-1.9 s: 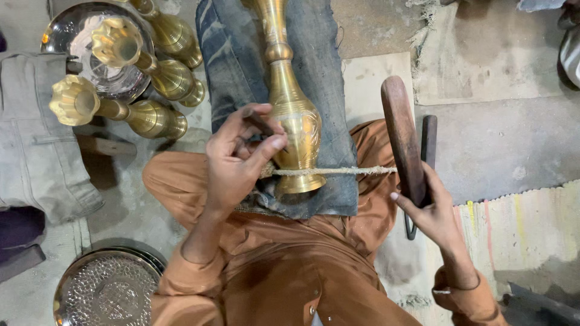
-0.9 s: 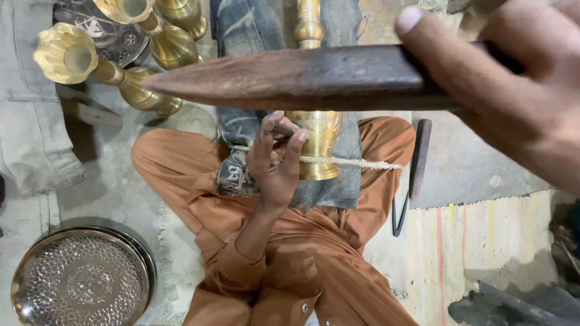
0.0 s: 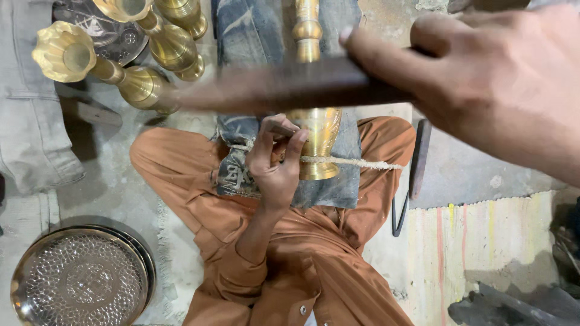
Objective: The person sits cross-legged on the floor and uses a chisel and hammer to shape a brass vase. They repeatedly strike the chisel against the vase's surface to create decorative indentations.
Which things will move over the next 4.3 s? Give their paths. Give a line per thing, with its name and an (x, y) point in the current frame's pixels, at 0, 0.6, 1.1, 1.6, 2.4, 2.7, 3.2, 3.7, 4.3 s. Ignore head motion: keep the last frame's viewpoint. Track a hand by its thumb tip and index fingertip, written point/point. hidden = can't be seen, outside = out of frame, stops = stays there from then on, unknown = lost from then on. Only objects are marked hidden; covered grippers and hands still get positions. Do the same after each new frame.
dark wooden mallet stick: (335, 83) (302, 64) (298, 68) (358, 119) (363, 124) (387, 112) (365, 77) (355, 78) (344, 28)
small metal chisel: (281, 129) (284, 135) (285, 142) hidden hidden hidden (273, 132) (275, 131) (280, 137)
left hand: (302, 132)/(291, 127) (303, 134)/(294, 132) (305, 141)/(279, 125) (301, 145)/(294, 140) (293, 143)/(289, 151) (292, 138)/(271, 116) (294, 135)/(282, 123) (298, 132)/(290, 128) (299, 136)/(287, 126)
right hand: (407, 71)/(350, 38) (408, 98)/(368, 27) (419, 99)/(399, 24) (428, 99)/(372, 51) (442, 107)/(392, 69) (465, 97)/(421, 58) (443, 72)/(418, 23) (422, 57)/(382, 18) (413, 68)/(398, 17)

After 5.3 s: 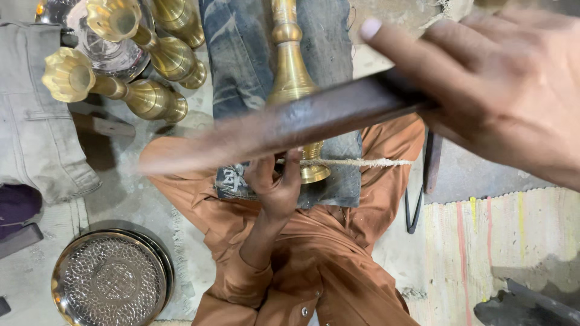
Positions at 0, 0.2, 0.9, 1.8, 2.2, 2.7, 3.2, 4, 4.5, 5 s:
dark wooden mallet stick: (344, 107) (350, 112) (350, 120) (461, 95) (429, 123) (447, 66) (424, 81) (433, 93) (482, 78) (429, 123)
small metal chisel: hidden hidden hidden (275, 112) (316, 103) (324, 102) (335, 95) (345, 105) (350, 111) (351, 124)
left hand: (299, 144)/(289, 132) (297, 148)/(281, 138) (289, 153)/(283, 145) (292, 127)/(275, 87) (321, 120)/(328, 80) (329, 117)/(335, 78) (335, 116)/(342, 76) (338, 124)/(353, 84) (341, 128)/(360, 91) (338, 137)/(360, 110)
right hand: (404, 99)/(361, 31) (416, 96)/(363, 44) (456, 108)/(444, 26) (416, 165)/(432, 137) (404, 168)/(424, 144) (434, 125)/(461, 82) (426, 124)/(455, 78) (423, 130)/(447, 104) (414, 137)/(443, 116) (414, 149)/(446, 117)

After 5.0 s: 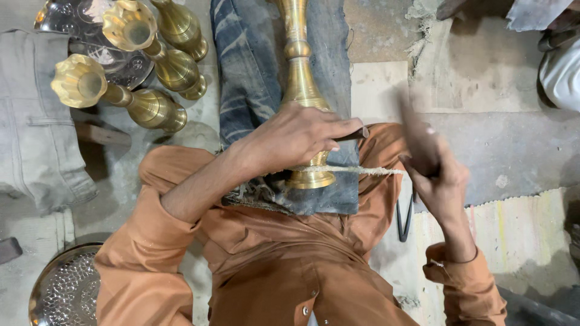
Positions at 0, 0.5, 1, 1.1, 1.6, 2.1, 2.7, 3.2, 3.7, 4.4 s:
dark wooden mallet stick: (418, 136) (416, 148) (462, 151) (400, 164) (462, 137) (464, 72) (457, 107) (399, 142) (381, 155) (428, 143)
small metal chisel: (349, 135) (346, 138) (345, 146) (342, 139) (335, 144) (321, 132) (325, 143) (322, 147) (305, 142) (277, 134)
left hand: (337, 147)/(357, 122) (337, 150)/(357, 127) (332, 155)/(358, 136) (332, 157)/(359, 140) (328, 151)/(347, 130) (321, 146)/(323, 118) (319, 156)/(327, 134) (316, 160)/(326, 137) (301, 159)/(319, 145) (292, 142)/(287, 120)
right hand: (404, 161)/(433, 131) (405, 168)/(431, 152) (403, 175)/(433, 160) (408, 175)/(435, 157) (423, 165)/(450, 142) (440, 133)/(447, 88) (422, 151)/(445, 117) (429, 148)/(430, 121) (427, 154)/(426, 125) (420, 165)/(445, 131)

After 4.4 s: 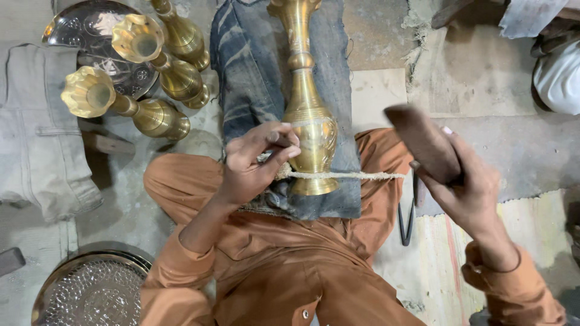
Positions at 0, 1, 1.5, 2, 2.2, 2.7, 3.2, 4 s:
dark wooden mallet stick: (428, 147) (404, 162) (438, 153) (378, 150) (391, 127) (364, 147) (372, 157) (397, 148)
small metal chisel: (280, 140) (337, 154) (338, 156) (325, 151) (312, 149) hidden hidden (309, 146)
left hand: (295, 148)/(289, 126) (326, 166)/(353, 146) (324, 167)/(351, 147) (323, 163)/(334, 140) (313, 159)/(312, 140) (291, 162)/(276, 153) (292, 173)/(283, 164) (319, 159)/(316, 125)
right hand: (420, 169)/(444, 135) (393, 190)/(434, 165) (390, 185)/(422, 161) (405, 163)/(425, 132) (418, 156)/(420, 121) (436, 147)/(391, 117) (416, 145)/(362, 128) (425, 175)/(438, 133)

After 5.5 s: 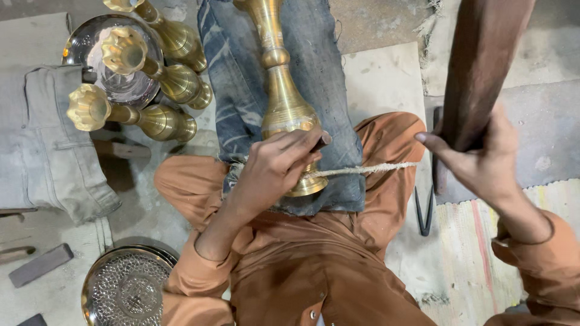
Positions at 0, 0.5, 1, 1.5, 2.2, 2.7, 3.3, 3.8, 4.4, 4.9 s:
dark wooden mallet stick: (478, 72) (390, 107) (345, 110) (366, 110) (291, 85) (351, 120) (346, 122) (366, 106) (367, 127) (360, 147)
small metal chisel: (317, 142) (278, 146) (280, 152) (279, 153) (279, 156) (264, 160) (271, 153) (277, 148) hidden hidden
left hand: (318, 158)/(320, 128) (296, 147)/(284, 139) (296, 151)/(288, 147) (301, 152)/(285, 141) (295, 155)/(281, 143) (283, 156)/(263, 143) (287, 156)/(275, 146) (296, 150)/(286, 143) (286, 163)/(281, 159) (287, 169)/(280, 161)
right hand: (429, 140)/(460, 102) (456, 127)/(437, 80) (441, 107)/(387, 76) (413, 105)/(351, 69) (406, 117)/(359, 61) (441, 114)/(378, 86) (437, 107)/(372, 78) (429, 99)/(375, 69) (418, 112)/(346, 90) (414, 124)/(361, 104)

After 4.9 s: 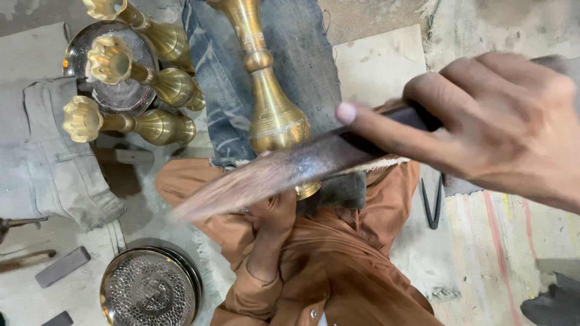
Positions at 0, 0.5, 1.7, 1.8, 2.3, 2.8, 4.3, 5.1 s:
dark wooden mallet stick: (353, 145) (316, 151) (371, 151) (383, 143) (397, 151) (449, 88) (439, 135) (501, 145)
small metal chisel: hidden hidden hidden (251, 158) (312, 139) (313, 139) (325, 154) (321, 164)
left hand: (286, 168)/(278, 160) (280, 169)/(279, 164) (288, 166)/(278, 151) (272, 154)/(248, 132) (314, 155)/(328, 125) (311, 154)/(317, 126) (314, 167)/(329, 143) (310, 174)/(322, 153)
right hand: (411, 118)/(350, 101) (427, 124)/(368, 104) (433, 133)/(402, 107) (440, 146)/(430, 110) (417, 174)/(430, 142) (429, 149)/(445, 97) (415, 158)/(429, 135) (419, 162)/(467, 125)

